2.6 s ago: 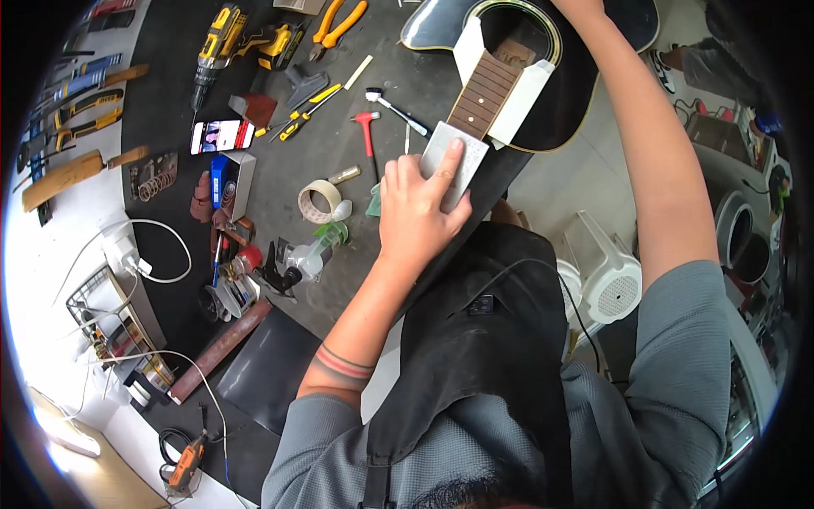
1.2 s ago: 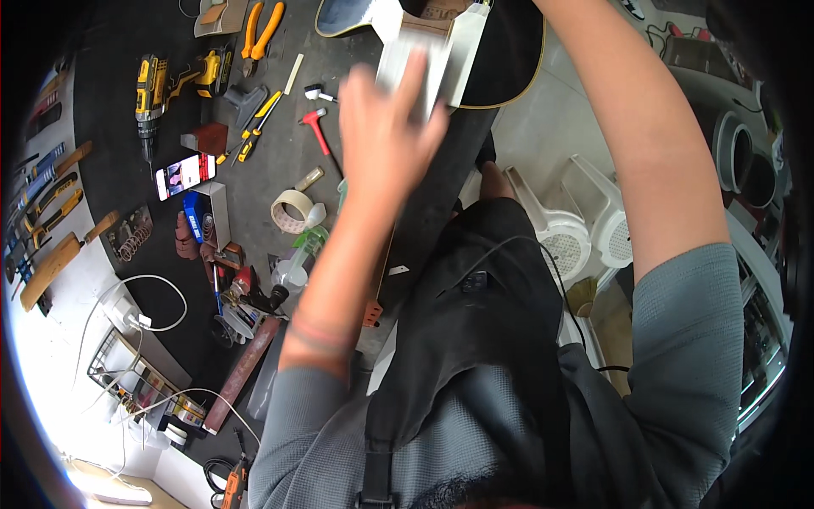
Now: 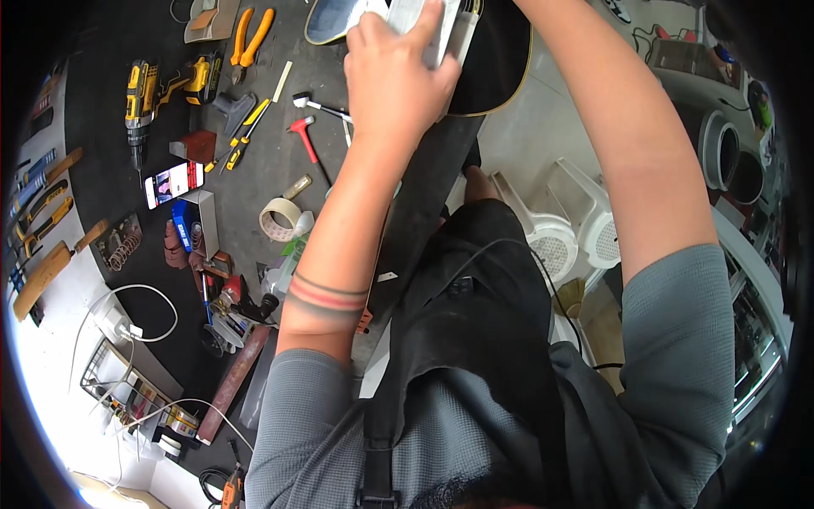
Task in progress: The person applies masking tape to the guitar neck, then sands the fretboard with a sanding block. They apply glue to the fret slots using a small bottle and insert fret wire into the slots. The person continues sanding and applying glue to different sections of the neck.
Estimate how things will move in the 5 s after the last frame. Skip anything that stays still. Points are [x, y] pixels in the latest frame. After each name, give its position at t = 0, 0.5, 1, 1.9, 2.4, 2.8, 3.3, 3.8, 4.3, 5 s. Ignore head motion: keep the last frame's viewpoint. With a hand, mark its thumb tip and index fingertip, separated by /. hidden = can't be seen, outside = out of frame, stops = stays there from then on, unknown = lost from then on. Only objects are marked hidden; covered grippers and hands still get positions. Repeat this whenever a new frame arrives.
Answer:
aluminum sanding block with red sandpaper: [413, 32] hidden hidden [399, 26] [447, 241] [642, 200] [718, 211] [739, 237] [734, 247] [631, 201]
left hand: [442, 66]/[429, 15] [422, 109]/[399, 74] [449, 36]/outside [433, 53]/outside [464, 267]/[454, 202] [645, 246]/[661, 157] [730, 176]/[722, 189] [764, 207]/[752, 202] [765, 217]/[752, 208] [660, 178]/[639, 142]
right hand: outside [356, 98]/[344, 87] [385, 2]/[373, 2] outside [355, 429]/[339, 438] [501, 461]/[482, 480] [655, 476]/[642, 499] [668, 466]/[658, 487] [671, 462]/[662, 478] [713, 369]/[701, 375]

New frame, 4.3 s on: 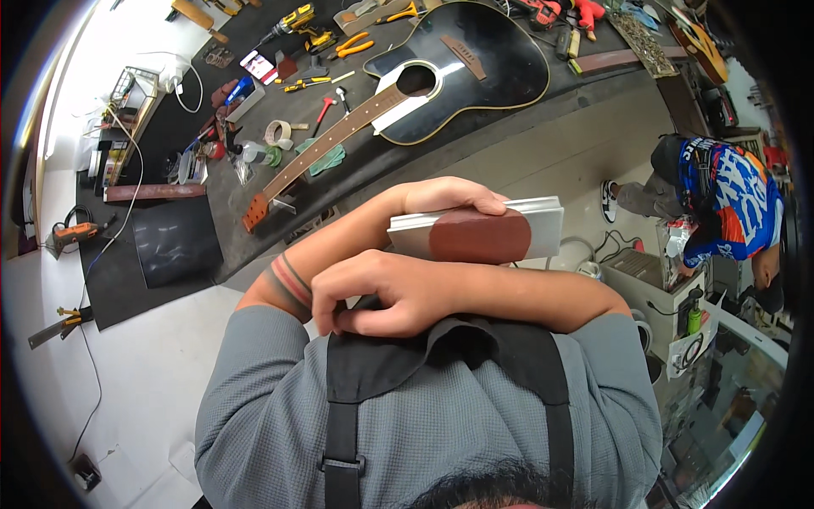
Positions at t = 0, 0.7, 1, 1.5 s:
aluminum sanding block with red sandpaper: [477, 232] [407, 179] [344, 181] [304, 160]
left hand: [506, 206]/[518, 227] [416, 158]/[438, 167] [332, 155]/[366, 156] [307, 144]/[325, 138]
right hand: [341, 332]/[326, 341] [397, 243]/[391, 256] [393, 174]/[402, 169] [304, 164]/[326, 151]

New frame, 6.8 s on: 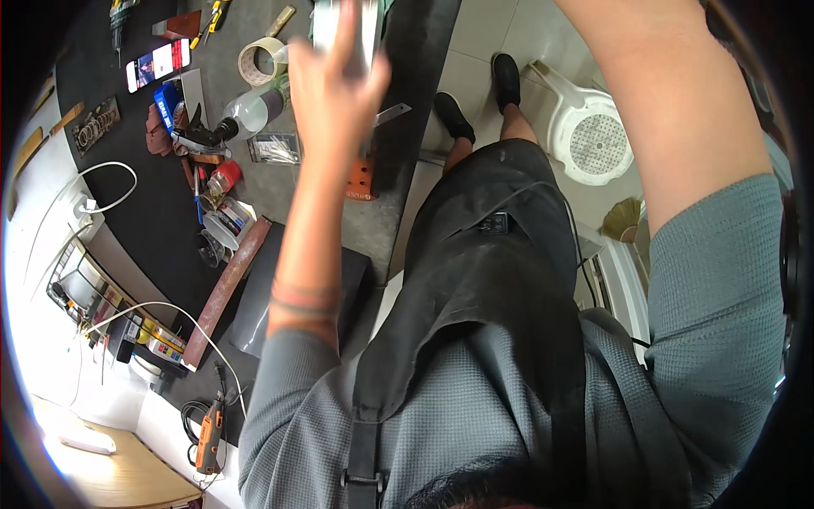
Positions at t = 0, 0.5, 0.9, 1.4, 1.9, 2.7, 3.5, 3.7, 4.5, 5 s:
aluminum sanding block with red sandpaper: [346, 38] [349, 96] [338, 166] [332, 222] [328, 208] [322, 215] stops
left hand: [380, 60]/[359, 12] [379, 106]/[357, 53] outside [341, 205]/[300, 201] [337, 195]/[300, 196] [380, 134]/[351, 119] [384, 133]/[345, 128] [372, 137]/[335, 125] [405, 135]/[392, 123] [452, 63]/[442, 22]

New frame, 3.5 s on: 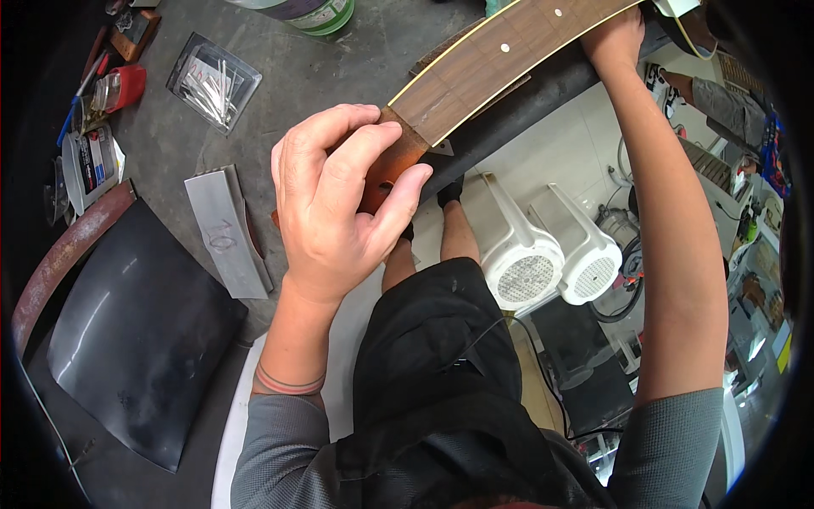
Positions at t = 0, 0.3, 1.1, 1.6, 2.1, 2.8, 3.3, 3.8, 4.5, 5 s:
left hand: [417, 169]/[395, 125] [397, 164]/[378, 107] [461, 195]/[490, 174] [505, 133]/[537, 90] [482, 125]/[514, 82] [486, 131]/[518, 89] [485, 133]/[516, 92] [492, 134]/[518, 97] [495, 136]/[518, 97] [507, 141]/[531, 101]
right hand: outside outside outside outside outside outside outside outside outside [542, 3]/outside

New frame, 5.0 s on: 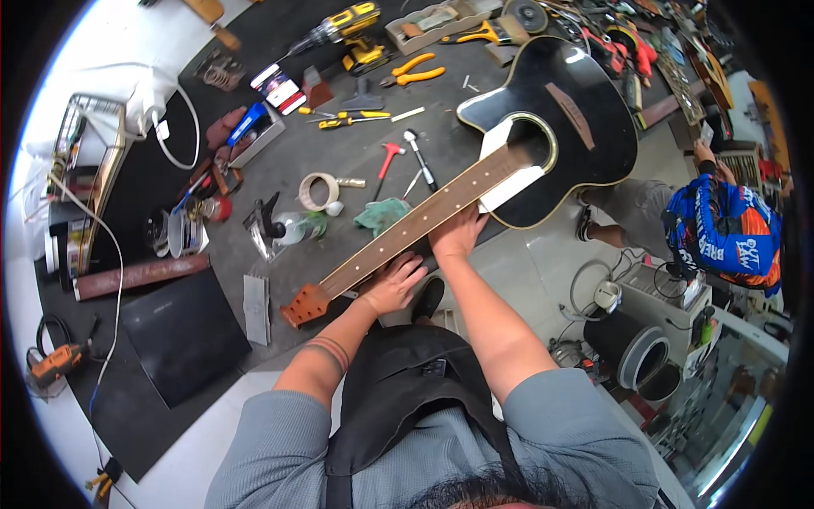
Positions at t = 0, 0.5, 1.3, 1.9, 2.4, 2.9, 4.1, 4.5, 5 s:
left hand: [409, 292]/[423, 270] [414, 290]/[429, 268] [418, 284]/[434, 267] [382, 364]/[388, 360] [330, 304]/[314, 276] [344, 335]/[348, 314] [387, 186]/[385, 175] [324, 251]/[320, 254] [314, 220]/[302, 208]
right hand: [438, 207]/[456, 189] [443, 207]/[466, 187] [454, 203]/[475, 182] [460, 202]/[476, 172] [462, 201]/[479, 171] [461, 201]/[479, 171] [450, 204]/[472, 183] [444, 208]/[465, 187] [443, 208]/[465, 188]

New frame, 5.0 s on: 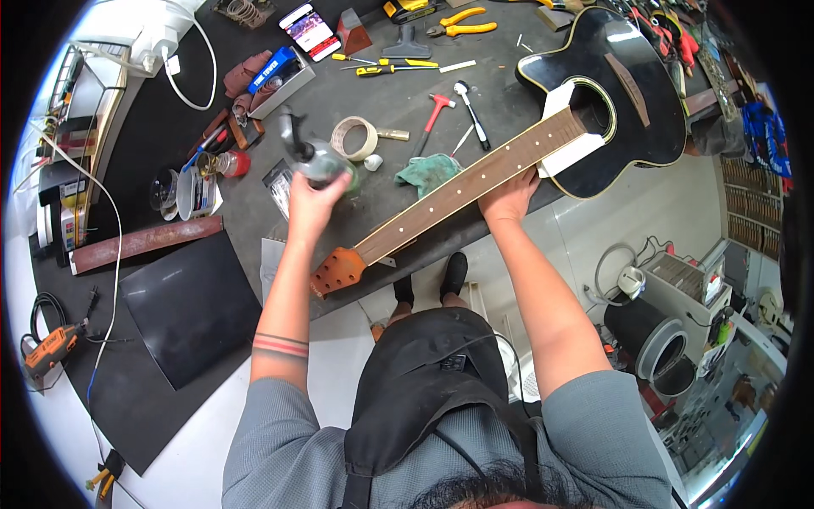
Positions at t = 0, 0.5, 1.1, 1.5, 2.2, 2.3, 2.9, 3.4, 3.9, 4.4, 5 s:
clear spray bottle with black trigger: [323, 167] [282, 126] [286, 132] stops
small white glue bottle with blue tip: [373, 162] [373, 162] [376, 158] [335, 195] [323, 271] [323, 273] [328, 276] [329, 276] [329, 276] [324, 274] [315, 264]
left hand: [347, 175]/[332, 163] [306, 140]/[277, 131] [388, 163]/[364, 159] [352, 193]/[334, 193] [329, 276]/[319, 258] [330, 278]/[320, 261] [336, 282]/[324, 269] [341, 281]/[325, 269] [340, 280]/[325, 269] [331, 279]/[318, 266] [319, 269]/[306, 253]
right hand: [487, 171]/[511, 151] [494, 166]/[519, 143] [506, 164]/[528, 142] [505, 159]/[525, 139] [515, 156]/[533, 137] [515, 155]/[533, 136] [515, 154]/[529, 135] stops

